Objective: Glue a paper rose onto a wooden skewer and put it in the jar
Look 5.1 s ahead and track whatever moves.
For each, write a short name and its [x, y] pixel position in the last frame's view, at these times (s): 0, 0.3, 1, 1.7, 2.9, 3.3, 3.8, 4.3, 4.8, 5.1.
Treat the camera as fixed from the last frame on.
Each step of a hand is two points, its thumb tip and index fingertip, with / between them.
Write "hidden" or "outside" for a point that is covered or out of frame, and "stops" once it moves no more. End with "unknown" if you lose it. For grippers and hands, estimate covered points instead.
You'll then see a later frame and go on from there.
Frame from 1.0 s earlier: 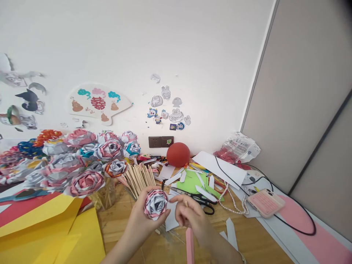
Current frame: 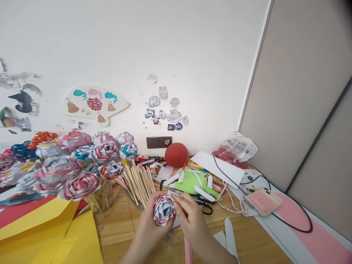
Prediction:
wooden skewer: [179, 203] [181, 205] [184, 210] [183, 213] [185, 211] [186, 208] [187, 205] [187, 209] [180, 209] [181, 210]
right hand: [176, 204]/[169, 195] [178, 205]/[169, 194] [177, 203]/[173, 209] [180, 206]/[172, 202] [179, 204]/[175, 209] [178, 203]/[176, 209] [175, 205]/[177, 210] [178, 203]/[176, 206] [181, 207]/[171, 204] [172, 208]/[164, 216]

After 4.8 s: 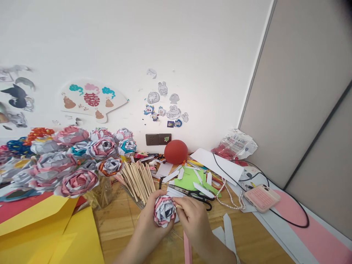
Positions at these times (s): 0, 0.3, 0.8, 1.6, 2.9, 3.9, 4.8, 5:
pink and white paper rose: [164, 210] [159, 208] [160, 203] [163, 202] [166, 206] stops
wooden skewer: [180, 206] [180, 207] [183, 199] [184, 200] [185, 205] stops
left hand: [169, 214]/[165, 196] [167, 209]/[160, 194] [169, 210]/[159, 189] [169, 211]/[164, 190] [169, 214]/[168, 194] stops
right hand: [180, 203]/[171, 201] [172, 205]/[163, 212] [174, 201]/[171, 198] [187, 192]/[183, 193] [182, 201]/[174, 198] [181, 201]/[178, 200] [181, 201]/[174, 200] [180, 201]/[175, 203]

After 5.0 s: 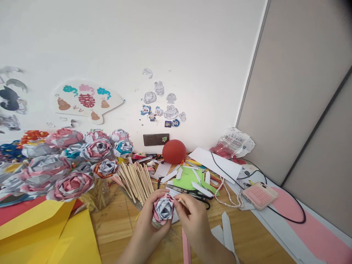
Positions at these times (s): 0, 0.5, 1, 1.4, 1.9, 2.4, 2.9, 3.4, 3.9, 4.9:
wooden skewer: [182, 203] [181, 206] [185, 202] [186, 199] [189, 200] [182, 206] [178, 207] [181, 201] [182, 197] [178, 197]
left hand: [164, 215]/[165, 195] [164, 216]/[166, 195] [165, 217]/[167, 196] [165, 216]/[165, 196] [164, 214]/[164, 195] [164, 217]/[165, 195] [163, 222]/[168, 198] [168, 212]/[162, 193] stops
right hand: [177, 201]/[172, 204] [179, 203]/[173, 202] [179, 201]/[176, 205] [172, 199]/[175, 205] [173, 199]/[178, 202] [181, 201]/[174, 203] [180, 206]/[177, 214] [176, 200]/[174, 214] [180, 195]/[177, 205] [178, 200]/[169, 188]

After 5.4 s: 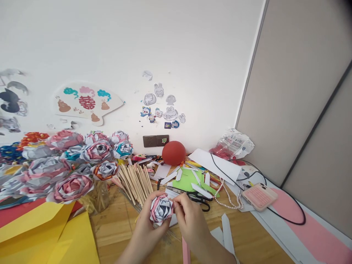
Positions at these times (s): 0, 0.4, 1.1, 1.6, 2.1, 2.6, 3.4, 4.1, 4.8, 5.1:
left hand: [166, 212]/[163, 195] [167, 212]/[163, 196] [167, 213]/[162, 196] [167, 214]/[163, 196] [167, 215]/[163, 197] [166, 219]/[163, 198] [165, 222]/[165, 199] [164, 220]/[165, 198] [163, 220]/[165, 198] [165, 218]/[162, 195]
right hand: [178, 201]/[173, 207] [177, 201]/[174, 201] [178, 202]/[172, 203] [176, 201]/[181, 211] [175, 202]/[177, 209] [176, 203]/[179, 210] [175, 204]/[177, 209] [173, 203]/[177, 208] [179, 208]/[171, 208] [177, 205]/[173, 212]

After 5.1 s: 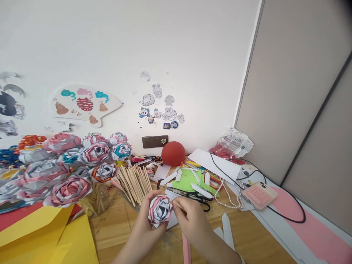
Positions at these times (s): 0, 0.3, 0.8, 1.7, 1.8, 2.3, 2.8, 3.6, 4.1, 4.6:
pink and white paper rose: [160, 210] [158, 205] [162, 210] [165, 211] [165, 213] [168, 212] [167, 213] [165, 212] stops
wooden skewer: [178, 206] [182, 205] [188, 201] [184, 205] [185, 202] [181, 206] [187, 216] [180, 205] [184, 206] [187, 215]
left hand: [165, 219]/[162, 196] [166, 213]/[160, 193] [168, 217]/[166, 196] [167, 221]/[168, 197] [168, 221]/[170, 198] [173, 223]/[172, 202] [174, 227]/[172, 203] [169, 222]/[170, 201] [169, 227]/[169, 203] [170, 226]/[169, 202]
right hand: [177, 206]/[173, 213] [175, 203]/[177, 215] [177, 199]/[177, 204] [179, 200]/[178, 204] [178, 201]/[178, 205] [179, 204]/[178, 206] [173, 203]/[178, 211] [177, 201]/[174, 203] [171, 201]/[178, 210] [171, 200]/[180, 211]

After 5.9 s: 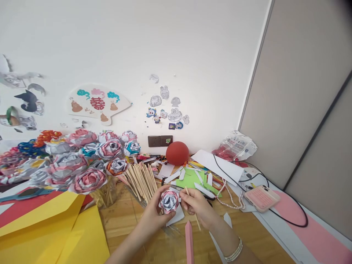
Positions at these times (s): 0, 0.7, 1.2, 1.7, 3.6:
pink and white paper rose: [169, 201] [155, 188] [160, 191] [173, 181] [169, 172]
wooden skewer: [193, 208] [183, 215] [177, 220] stops
left hand: [173, 211]/[170, 190] [160, 191]/[154, 183] [162, 199]/[158, 186] [174, 187]/[171, 176] [172, 178]/[168, 168]
right hand: [180, 191]/[183, 199] [162, 222]/[153, 219] unknown

